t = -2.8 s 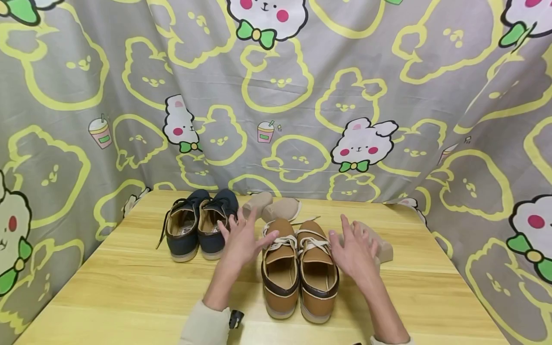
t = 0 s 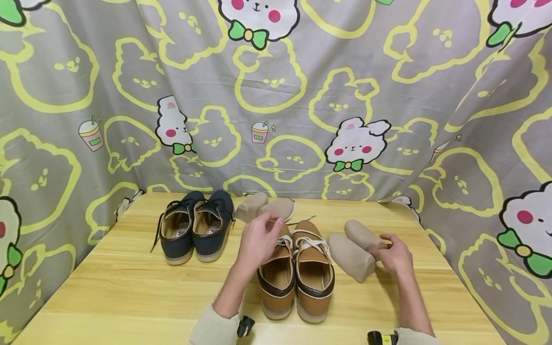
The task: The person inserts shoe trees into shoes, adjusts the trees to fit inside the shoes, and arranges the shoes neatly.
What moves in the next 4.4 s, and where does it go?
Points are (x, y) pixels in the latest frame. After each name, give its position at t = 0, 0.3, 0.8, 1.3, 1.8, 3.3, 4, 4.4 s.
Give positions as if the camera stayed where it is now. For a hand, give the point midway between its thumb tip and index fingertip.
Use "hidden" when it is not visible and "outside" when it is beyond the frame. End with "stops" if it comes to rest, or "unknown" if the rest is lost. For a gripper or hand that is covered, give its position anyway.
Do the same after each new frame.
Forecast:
beige shoe tree: (364, 238) (365, 238) (367, 238) (371, 236) (368, 228) (362, 223) stops
left hand: (283, 221) (283, 222) (283, 223) (283, 224) (283, 224) (313, 260) (310, 265) (311, 264)
right hand: (379, 243) (381, 245) (381, 245) (385, 241) (383, 235) (376, 227) stops

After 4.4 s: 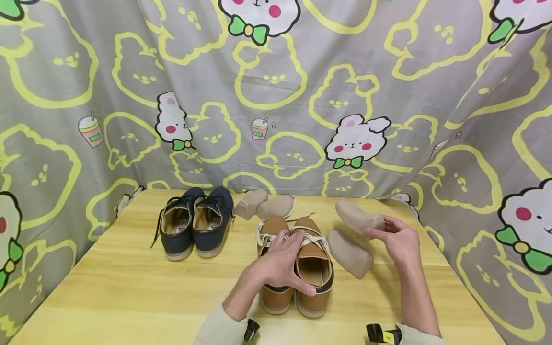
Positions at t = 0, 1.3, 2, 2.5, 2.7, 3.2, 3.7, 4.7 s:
beige shoe tree: (360, 218) (353, 219) (347, 222) (342, 230) (341, 235) (340, 245) (341, 252) (337, 264)
right hand: (374, 223) (368, 222) (365, 221) (363, 229) (362, 233) (361, 241) (363, 247) (353, 257)

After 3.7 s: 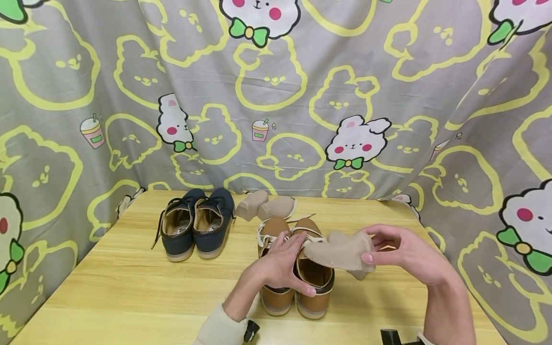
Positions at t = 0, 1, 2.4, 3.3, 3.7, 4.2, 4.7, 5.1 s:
beige shoe tree: (342, 253) (337, 265) (324, 262) (322, 264) (320, 266) stops
right hand: (363, 248) (354, 257) (329, 258) (330, 255) (327, 259) (322, 262) stops

